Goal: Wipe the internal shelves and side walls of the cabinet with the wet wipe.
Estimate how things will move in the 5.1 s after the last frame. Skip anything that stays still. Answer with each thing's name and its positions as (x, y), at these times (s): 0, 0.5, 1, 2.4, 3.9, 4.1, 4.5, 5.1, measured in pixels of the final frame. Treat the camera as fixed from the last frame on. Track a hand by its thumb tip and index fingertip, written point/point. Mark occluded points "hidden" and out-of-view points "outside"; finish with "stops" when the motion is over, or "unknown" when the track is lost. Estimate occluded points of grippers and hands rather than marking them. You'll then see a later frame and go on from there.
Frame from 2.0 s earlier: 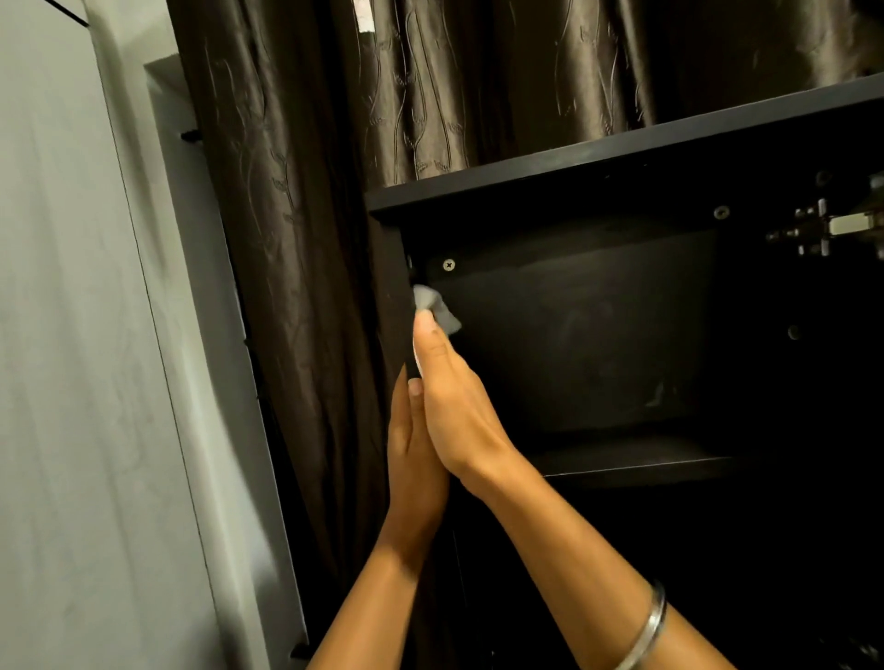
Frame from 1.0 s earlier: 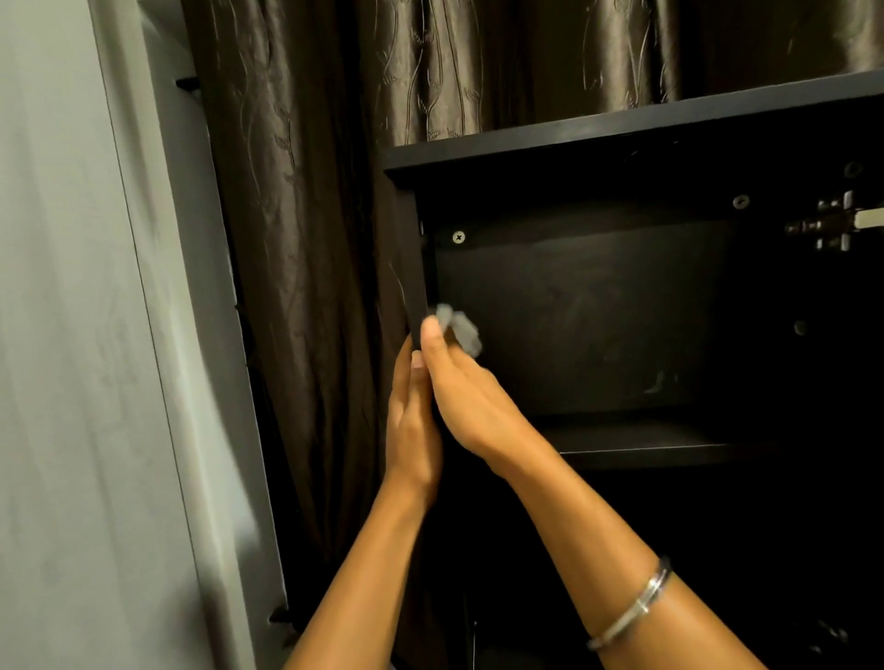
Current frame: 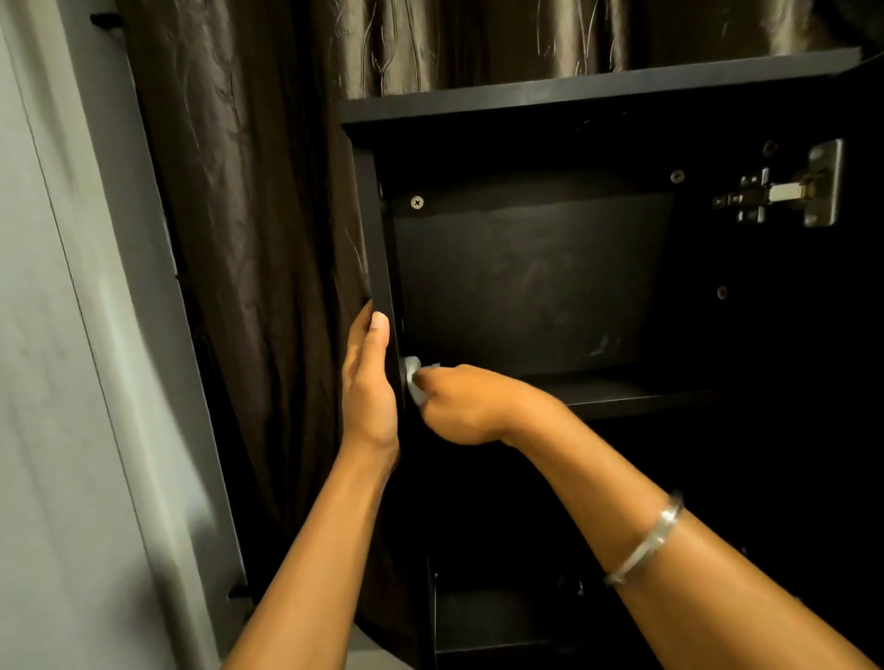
white wet wipe: (414, 378) (425, 353) (442, 214) (446, 180) (490, 316) (548, 227) (544, 206) (486, 285)
left hand: (377, 321)/(371, 302) (373, 282)/(376, 276) (382, 275)/(386, 266) (380, 273)/(390, 274) stops
right hand: (423, 405)/(416, 393) (427, 312)/(430, 325) (416, 272)/(415, 204) (419, 249)/(410, 190) (526, 337)/(480, 328) (568, 266)/(522, 226) (508, 270)/(511, 208) (497, 328)/(475, 270)

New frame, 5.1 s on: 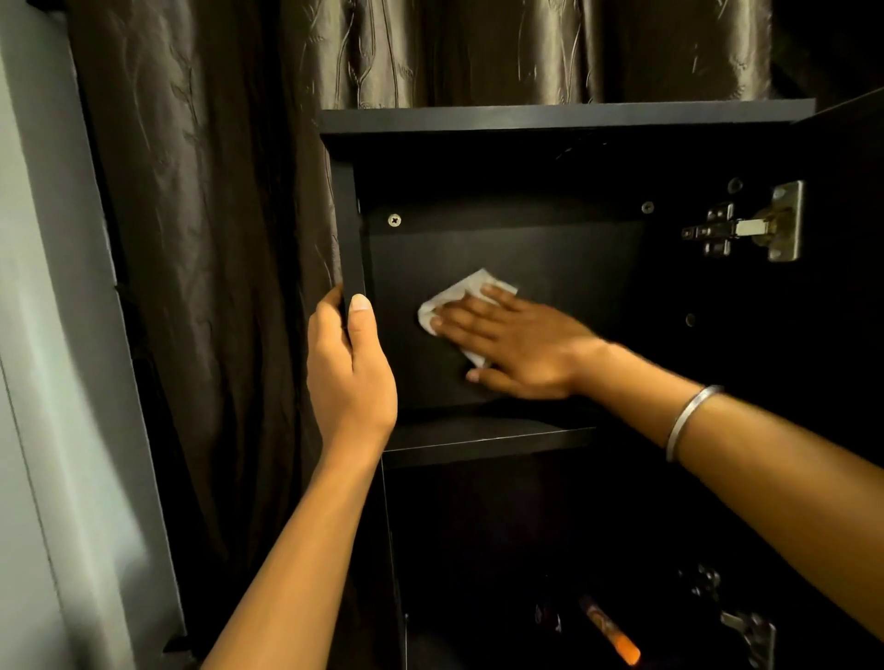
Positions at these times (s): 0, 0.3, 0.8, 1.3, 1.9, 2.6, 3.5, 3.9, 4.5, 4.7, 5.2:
white wet wipe: (464, 307) (443, 305) (419, 296) (404, 347) (509, 276) (412, 217) (517, 201) (404, 207) (405, 262) (399, 222) (399, 245)
left hand: (352, 299)/(364, 297) (352, 297)/(369, 302) (351, 300)/(369, 312) (351, 301)/(361, 301) (463, 394)/(419, 314) (367, 292)/(316, 196) (367, 272)/(318, 164) (371, 282)/(320, 172) stops
right hand: (474, 351)/(453, 290) (453, 367)/(425, 321) (444, 355)/(412, 341) (432, 382)/(400, 381) (524, 311)/(495, 282) (416, 280)/(407, 220) (502, 248)/(493, 189) (378, 266)/(376, 206) (421, 337)/(387, 276) (406, 303)/(381, 239) (417, 314)/(384, 251)

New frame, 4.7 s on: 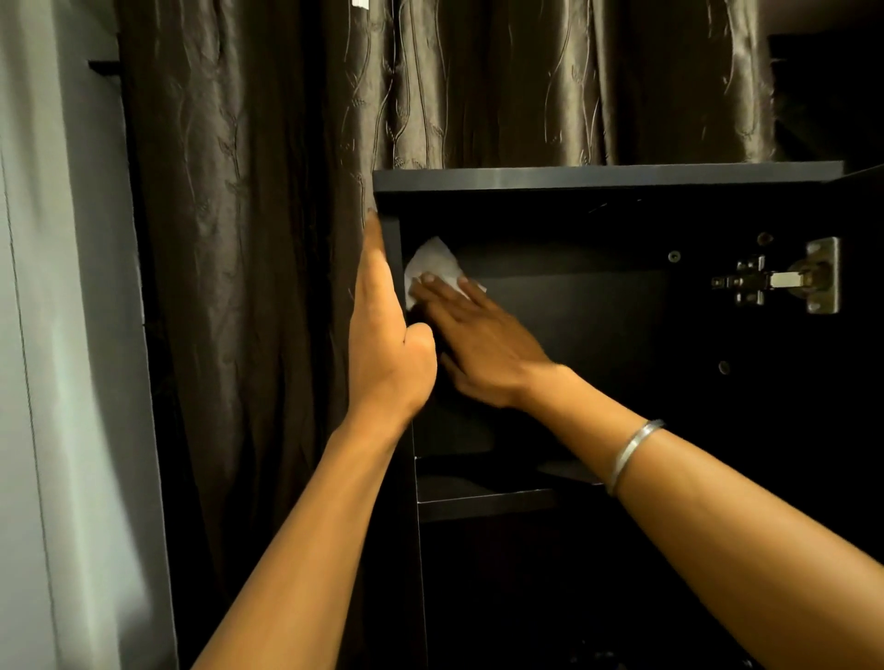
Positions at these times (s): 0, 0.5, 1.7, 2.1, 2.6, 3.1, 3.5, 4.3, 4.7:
white wet wipe: (434, 269) (433, 291) (507, 345) (519, 370) (447, 404) (632, 398) (420, 446) (561, 432) (496, 458)
left hand: (412, 329)/(366, 220) (414, 329)/(367, 220) (406, 353)/(365, 273) (406, 353)/(364, 277) (403, 355)/(364, 278) (404, 358)/(359, 283) (406, 363)/(362, 278) (405, 358)/(362, 278) (412, 381)/(368, 316)
right hand: (439, 348)/(415, 285) (450, 359)/(418, 297) (528, 387)/(501, 341) (560, 391)/(524, 375) (475, 434)/(453, 429) (624, 408)/(629, 398) (445, 445)/(457, 425) (576, 451)/(564, 445) (526, 477)/(518, 456)

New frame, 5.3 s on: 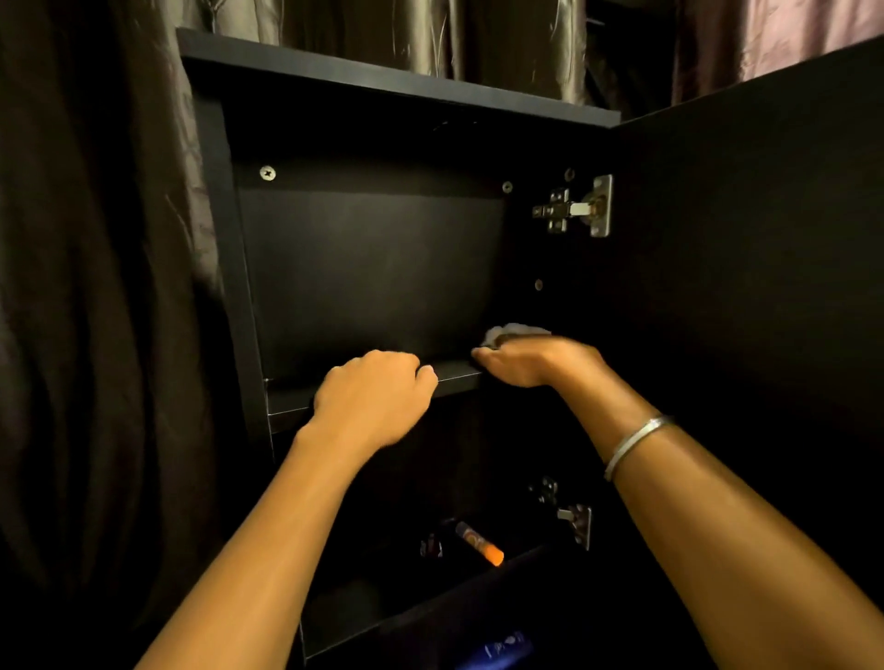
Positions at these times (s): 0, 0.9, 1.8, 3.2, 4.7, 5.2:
white wet wipe: (512, 333) (518, 346) (502, 337) (576, 362) (335, 364) (273, 380)
left hand: (428, 364)/(413, 382) (441, 397)/(425, 366) (437, 395)/(426, 370) (441, 396)/(423, 378) (376, 418)/(380, 405) (335, 447)/(352, 454)
right hand: (469, 349)/(486, 345) (543, 359)/(531, 350) (520, 336)/(513, 324) (574, 343)/(591, 348) (329, 362)/(342, 360) (289, 378)/(273, 381)

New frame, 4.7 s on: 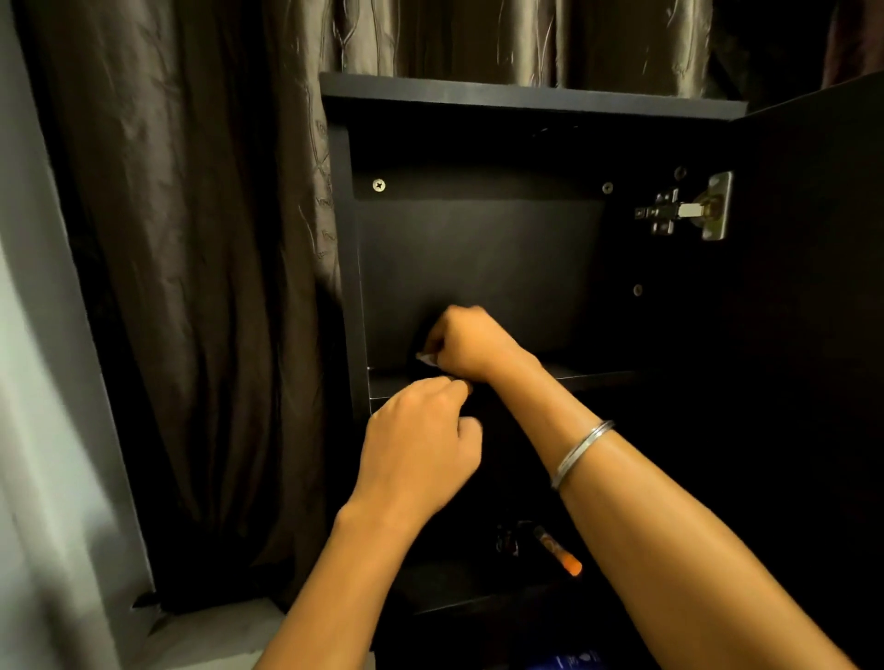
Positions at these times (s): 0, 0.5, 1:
white wet wipe: (428, 358) (375, 369) (375, 358)
left hand: (464, 411)/(468, 400) (427, 432)/(441, 441) (409, 418)/(437, 418)
right hand: (423, 355)/(435, 355) (389, 367)/(375, 369) (376, 368)/(384, 379)

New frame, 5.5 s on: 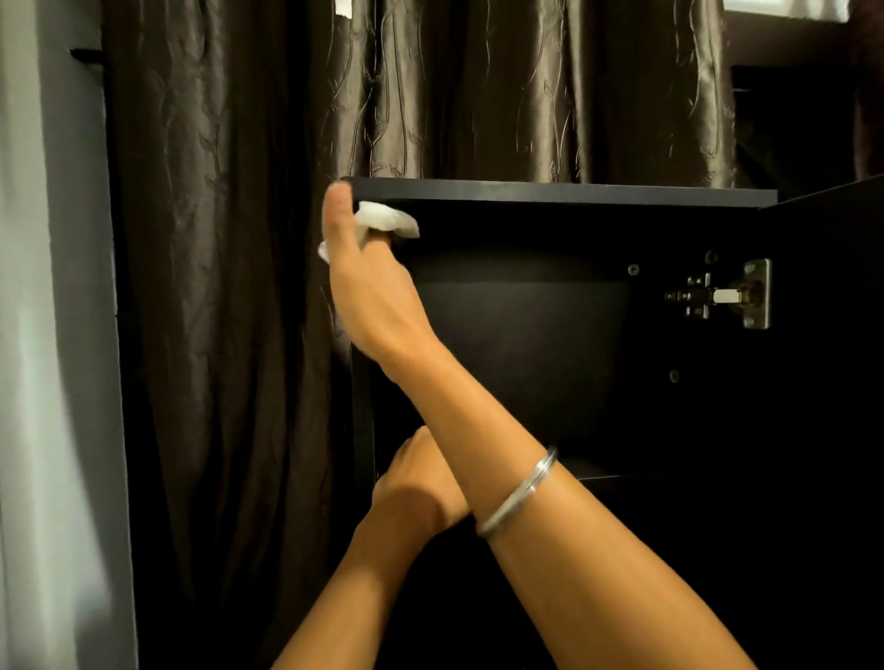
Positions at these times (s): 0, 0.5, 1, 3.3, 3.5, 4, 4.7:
white wet wipe: (376, 222) (386, 244) (453, 274) (375, 263) (394, 416) (379, 314) (634, 434)
right hand: (313, 206)/(333, 272) (371, 269)/(361, 264) (423, 288)/(427, 267) (352, 265)/(350, 308) (404, 388)/(430, 424) (375, 311)/(362, 327) (632, 456)/(614, 456)

